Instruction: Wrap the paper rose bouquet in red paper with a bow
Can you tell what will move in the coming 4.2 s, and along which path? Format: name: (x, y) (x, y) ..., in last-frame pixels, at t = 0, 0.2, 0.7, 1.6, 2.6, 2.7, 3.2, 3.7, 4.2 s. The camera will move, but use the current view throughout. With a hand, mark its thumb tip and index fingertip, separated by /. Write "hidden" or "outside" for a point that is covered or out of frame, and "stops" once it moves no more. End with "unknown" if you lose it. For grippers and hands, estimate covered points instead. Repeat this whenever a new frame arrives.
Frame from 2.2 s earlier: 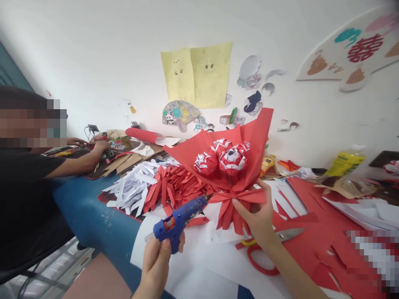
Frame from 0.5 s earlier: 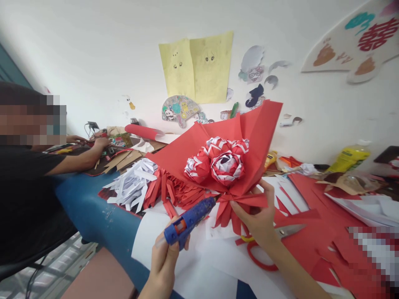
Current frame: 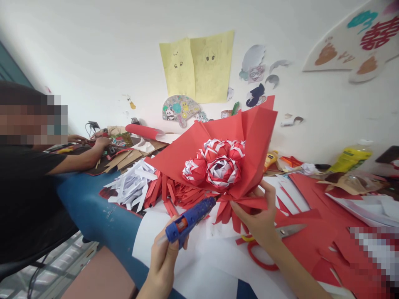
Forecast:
red paper rose bouquet with bow: (224, 173) (223, 173) (223, 172) (221, 173) (221, 173) (222, 173) (222, 173) (232, 170) (251, 158)
blue hot glue gun: (188, 221) (188, 220) (184, 220) (188, 219) (184, 219) (183, 219) (187, 220) (194, 246) (216, 253)
left hand: (176, 235)/(186, 227) (175, 234)/(184, 222) (172, 233)/(183, 234) (175, 232)/(184, 238) (172, 233)/(181, 246) (171, 233)/(180, 248) (175, 234)/(184, 241) (178, 264)/(187, 234) (196, 261)/(212, 243)
right hand: (232, 201)/(251, 182) (231, 202)/(251, 183) (232, 201)/(252, 182) (231, 203)/(251, 183) (233, 203)/(253, 185) (233, 203)/(253, 185) (233, 203)/(253, 185) (237, 195)/(259, 179) (248, 185)/(271, 171)

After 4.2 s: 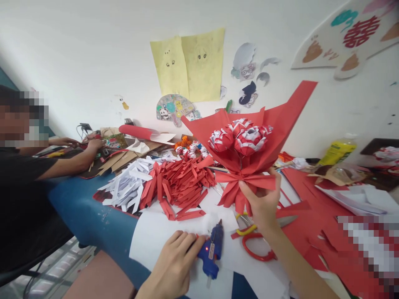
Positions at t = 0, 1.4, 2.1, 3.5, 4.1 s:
red paper rose bouquet with bow: (243, 154) (232, 162) (228, 164) (227, 162) (228, 159)
blue hot glue gun: (212, 248) (217, 232) stops
left hand: (192, 257)/(207, 239) (217, 189)/(208, 195) (215, 186)/(211, 189) (218, 181)/(211, 191) (218, 179)/(212, 187)
right hand: (241, 181)/(262, 166) (233, 190)/(253, 172) (232, 190)/(250, 174) (231, 190)/(249, 172) (232, 188)/(250, 168)

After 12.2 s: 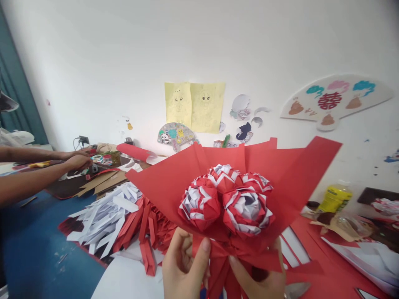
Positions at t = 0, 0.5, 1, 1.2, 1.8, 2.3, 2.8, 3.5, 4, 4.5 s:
red paper rose bouquet with bow: (227, 214) (227, 214) (232, 211) (233, 211) (244, 194) (244, 194) (245, 193) (250, 204) (248, 220) (247, 219)
left hand: (210, 235)/(201, 240) (211, 234)/(204, 238) (215, 232)/(205, 237) (217, 230)/(207, 234) (226, 214)/(220, 219) (228, 213)/(223, 215) (229, 212)/(225, 215) (226, 224)/(224, 225) (217, 242)/(211, 238) (214, 242)/(206, 231)

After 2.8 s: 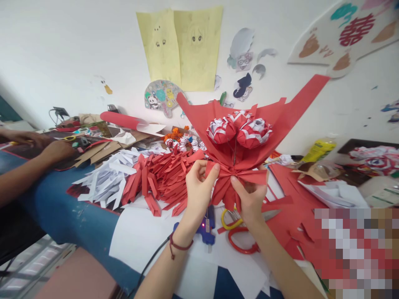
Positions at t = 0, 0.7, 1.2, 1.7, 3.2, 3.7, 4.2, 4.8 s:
red paper rose bouquet with bow: (236, 148) (240, 156) (237, 169) (237, 169) (240, 146) (239, 147) (236, 147) (227, 149)
left hand: (220, 164)/(216, 168) (216, 174)/(215, 175) (207, 188)/(203, 187) (205, 188)/(198, 182) (227, 178)/(220, 180) (207, 176)/(209, 185) (225, 198)/(221, 194) (222, 178)/(223, 181)
right hand: (232, 176)/(252, 161) (229, 186)/(250, 175) unknown

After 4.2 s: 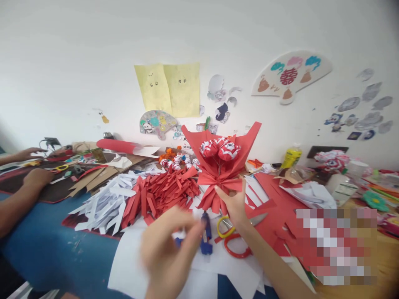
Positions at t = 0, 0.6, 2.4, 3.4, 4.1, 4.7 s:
left hand: (212, 202)/(209, 199) (212, 189)/(213, 192) unknown
right hand: (217, 187)/(234, 174) (213, 191)/(230, 174) (218, 188)/(236, 172) (217, 190)/(234, 173) (213, 192)/(234, 173) (213, 194)/(234, 173)

